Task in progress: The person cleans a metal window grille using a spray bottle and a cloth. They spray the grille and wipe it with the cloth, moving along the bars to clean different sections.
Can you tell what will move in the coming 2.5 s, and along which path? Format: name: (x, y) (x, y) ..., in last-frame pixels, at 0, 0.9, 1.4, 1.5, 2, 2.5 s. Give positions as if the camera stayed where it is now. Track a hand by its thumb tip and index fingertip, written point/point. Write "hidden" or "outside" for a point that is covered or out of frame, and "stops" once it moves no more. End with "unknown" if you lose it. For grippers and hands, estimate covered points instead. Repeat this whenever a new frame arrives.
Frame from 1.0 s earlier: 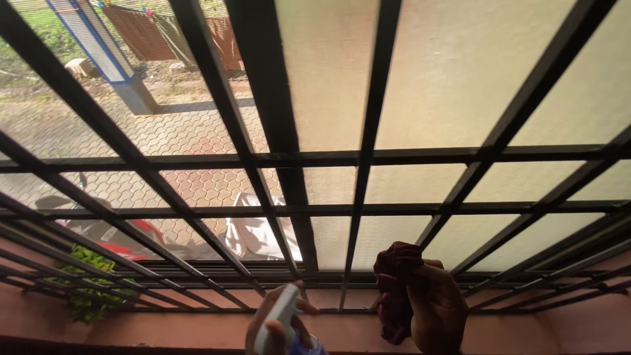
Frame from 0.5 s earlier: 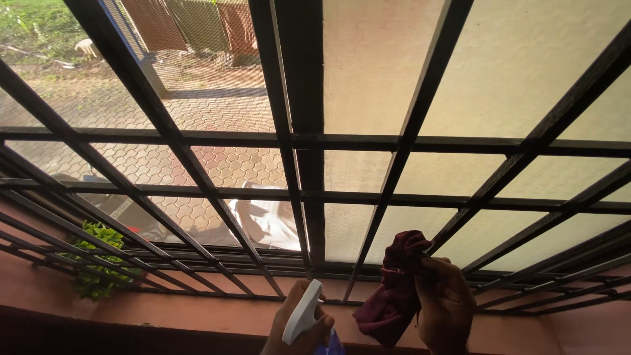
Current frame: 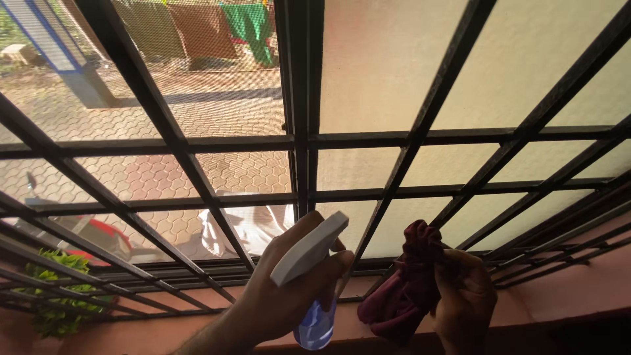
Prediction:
spray bottle with white nozzle: (312, 276) (242, 254) (228, 232) (227, 228) (234, 233) (228, 230)
maroon cloth: (404, 286) (394, 221) (362, 241) (369, 229) (401, 237) (377, 219)
left hand: (349, 260)/(344, 254) (291, 249)/(266, 192) (261, 223)/(242, 174) (255, 223)/(246, 178) (260, 232)/(253, 179) (253, 233)/(247, 180)
right hand: (439, 266)/(446, 252) (428, 189)/(478, 187) (405, 214)/(427, 212) (418, 198)/(436, 196) (443, 215)/(458, 210) (404, 196)/(448, 165)

